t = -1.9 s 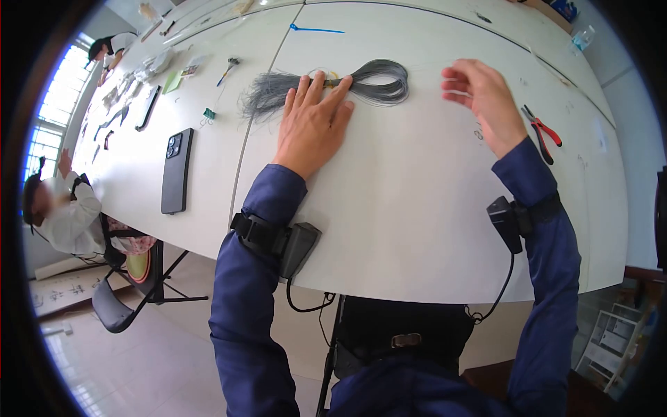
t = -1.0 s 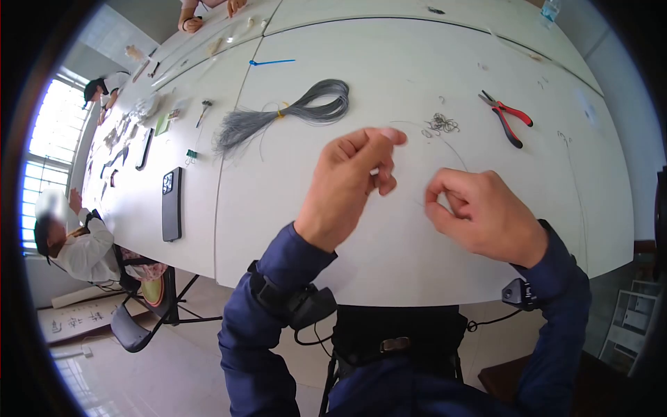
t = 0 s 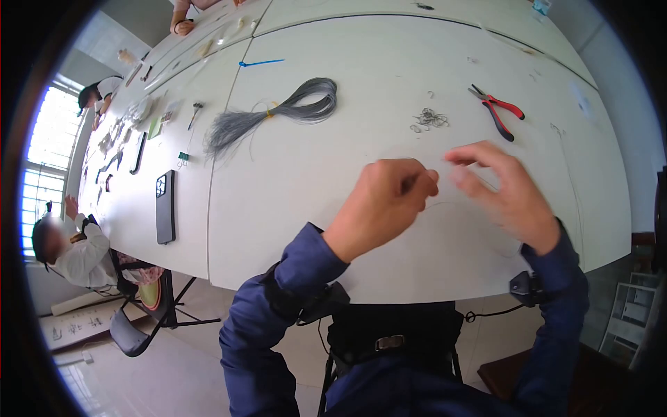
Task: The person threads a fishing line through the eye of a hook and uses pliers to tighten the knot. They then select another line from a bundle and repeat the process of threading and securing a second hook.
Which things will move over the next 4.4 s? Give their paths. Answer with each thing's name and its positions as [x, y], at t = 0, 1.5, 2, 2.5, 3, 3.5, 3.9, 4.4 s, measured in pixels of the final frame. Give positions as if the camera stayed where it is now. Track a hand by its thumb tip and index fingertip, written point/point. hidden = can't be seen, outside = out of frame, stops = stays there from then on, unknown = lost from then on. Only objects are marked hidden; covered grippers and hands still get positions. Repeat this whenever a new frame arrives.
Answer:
single strand of gray fishing line: [443, 203] [463, 212] [460, 211] [456, 203] [459, 200] [461, 202] [463, 203] [458, 204]
small metal fishing hook: hidden hidden hidden [375, 90] [395, 107] [416, 125] [432, 141] [423, 134]
left hand: [426, 179]/[425, 193] [407, 132]/[405, 133] [397, 125]/[398, 116] [415, 140]/[412, 137] [405, 114]/[387, 83] [432, 122]/[439, 107] [427, 150]/[422, 144] [417, 136]/[415, 137]
right hand: [457, 172]/[458, 161] [432, 129]/[425, 134] [432, 127]/[431, 133] [431, 130]/[427, 138] [439, 126]/[436, 134] [457, 115]/[449, 123] [438, 128]/[429, 134] [428, 138]/[423, 146]

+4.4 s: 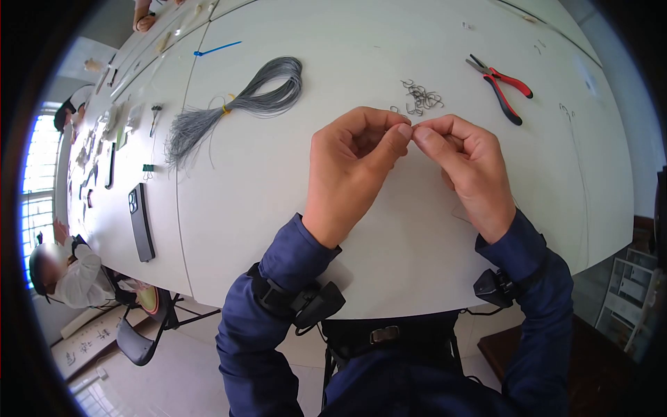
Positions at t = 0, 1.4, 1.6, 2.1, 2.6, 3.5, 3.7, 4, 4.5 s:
single strand of gray fishing line: [457, 217] [457, 212] [457, 212] [455, 214] [453, 215] [431, 173] [426, 164] [418, 150] [411, 186]
small metal fishing hook: [413, 127] [420, 127] [420, 127] [420, 127] [417, 127] [414, 160] [413, 157] [411, 152] hidden
left hand: [405, 129]/[402, 129] [412, 130]/[413, 131] [410, 128]/[414, 129] [409, 129]/[416, 126] [403, 126]/[414, 129] [407, 159]/[405, 160] [407, 158]/[408, 163] [404, 155]/[406, 159] [311, 199]/[320, 203]
right hand: [420, 131]/[414, 139] [429, 126]/[423, 136] [428, 128]/[422, 137] [426, 131]/[418, 137] [421, 137]/[414, 143] [418, 149]/[414, 145] [420, 147]/[413, 143] [423, 141]/[413, 132] [546, 125]/[514, 108]

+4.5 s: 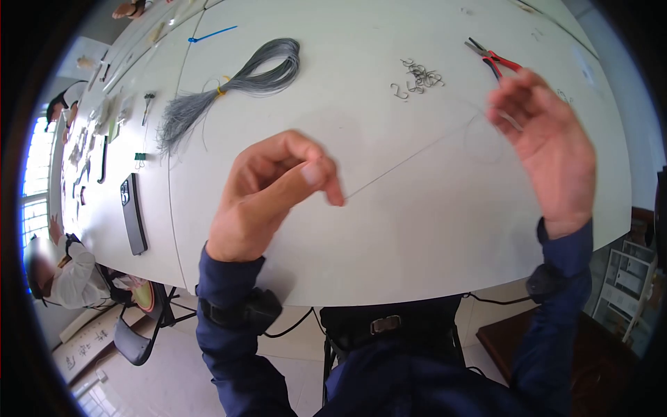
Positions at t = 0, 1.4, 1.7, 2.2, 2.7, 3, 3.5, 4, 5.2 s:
single strand of gray fishing line: [419, 152] [442, 170] [446, 178] [452, 184] stops
left hand: [312, 167]/[321, 174] [396, 140]/[395, 134] [392, 138]/[391, 131] [399, 136]/[399, 130] [396, 138]/[392, 132] [395, 139]/[391, 132] [395, 144]/[394, 136] [392, 146]/[395, 140] [393, 148]/[398, 142]
right hand: [550, 96]/[517, 79] [426, 130]/[430, 134] [425, 131]/[426, 126] [430, 124]/[427, 126] [429, 131]/[432, 134] [429, 133]/[431, 138] [426, 130]/[431, 137] [422, 137]/[430, 140] [420, 139]/[421, 144]

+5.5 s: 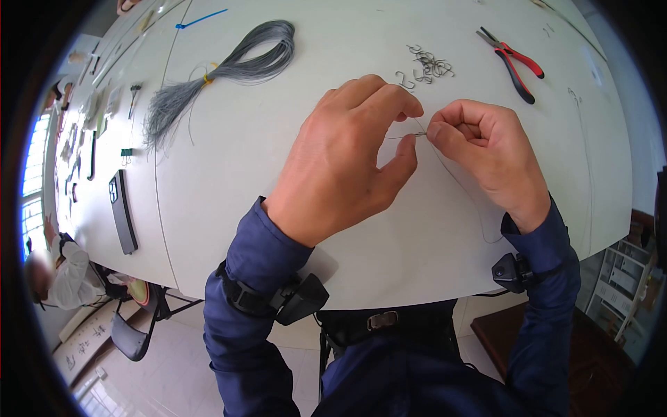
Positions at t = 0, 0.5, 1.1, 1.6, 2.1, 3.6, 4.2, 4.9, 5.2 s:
single strand of gray fishing line: [465, 191] [465, 188] [464, 188] [465, 187] [414, 121] [429, 154] [463, 184] [453, 176] [463, 183]
small metal fishing hook: [422, 133] [425, 127] [425, 127] [424, 125] [409, 110] [420, 108] [436, 125] [427, 121] [436, 126]
left hand: [404, 134]/[409, 119] [409, 132]/[410, 124] [409, 133]/[409, 126] [406, 133]/[409, 125] [393, 121]/[393, 110] [404, 114]/[405, 105] [418, 130]/[420, 122] [414, 125]/[413, 117] [420, 128]/[418, 120]
right hand: [430, 127]/[429, 135] [439, 123]/[436, 128] [439, 121]/[435, 126] [431, 121]/[425, 128] [431, 138]/[433, 130] [439, 127]/[441, 116] [438, 111]/[436, 114] [444, 113]/[445, 107] [436, 112]/[437, 109]

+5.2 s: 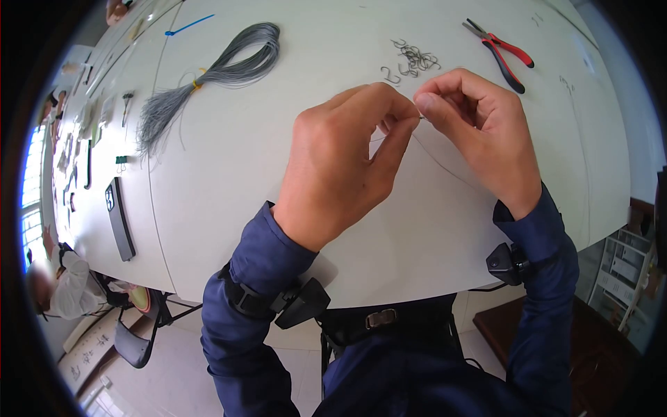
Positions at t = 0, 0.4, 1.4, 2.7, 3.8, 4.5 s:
single strand of gray fishing line: [452, 174] [402, 108] [440, 171] [444, 174] [447, 172] [450, 173]
small metal fishing hook: [421, 118] [403, 99] [403, 99] [411, 101] [416, 116] [421, 118]
left hand: [405, 121]/[402, 113] [389, 106]/[387, 98] [390, 110]/[385, 100] [403, 107]/[396, 89] [396, 121]/[401, 112] [401, 123]/[403, 115]
right hand: [421, 104]/[422, 102] [417, 121]/[418, 111] [417, 107]/[408, 95] [424, 94]/[419, 106] [423, 100]/[426, 99] [423, 102]/[427, 101]

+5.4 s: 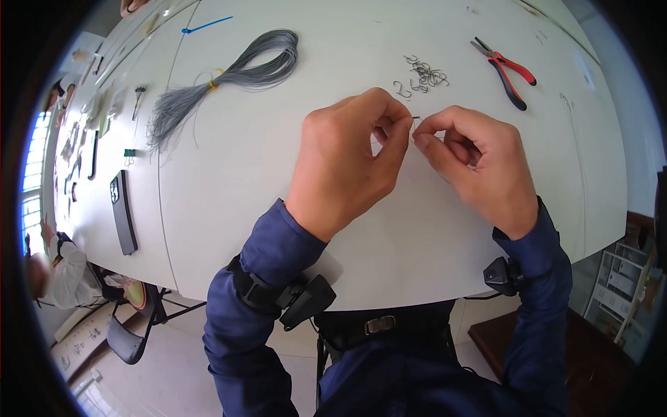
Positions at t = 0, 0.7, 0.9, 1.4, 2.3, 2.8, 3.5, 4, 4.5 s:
single strand of gray fishing line: [415, 129] [434, 172] [452, 199] [466, 183] [423, 144] [415, 200] [449, 182] [471, 192] [453, 161]
small metal fishing hook: [416, 118] [418, 123] [429, 138] [427, 124] [424, 122] [413, 104] [411, 108] [419, 114] [421, 114]
left hand: [401, 125]/[399, 120] [404, 129]/[401, 125] [414, 141]/[412, 136] [412, 132]/[409, 125] [415, 131]/[410, 126] [392, 102]/[403, 106] [388, 101]/[402, 109] [403, 110]/[413, 117] [407, 114]/[413, 117]
right hand: [426, 139]/[431, 136] [428, 134]/[430, 127] [435, 128]/[436, 124] [426, 136]/[423, 139] [437, 124]/[437, 117] [424, 139]/[404, 139] [441, 117]/[414, 119] [434, 124]/[415, 135] [430, 119]/[427, 127]

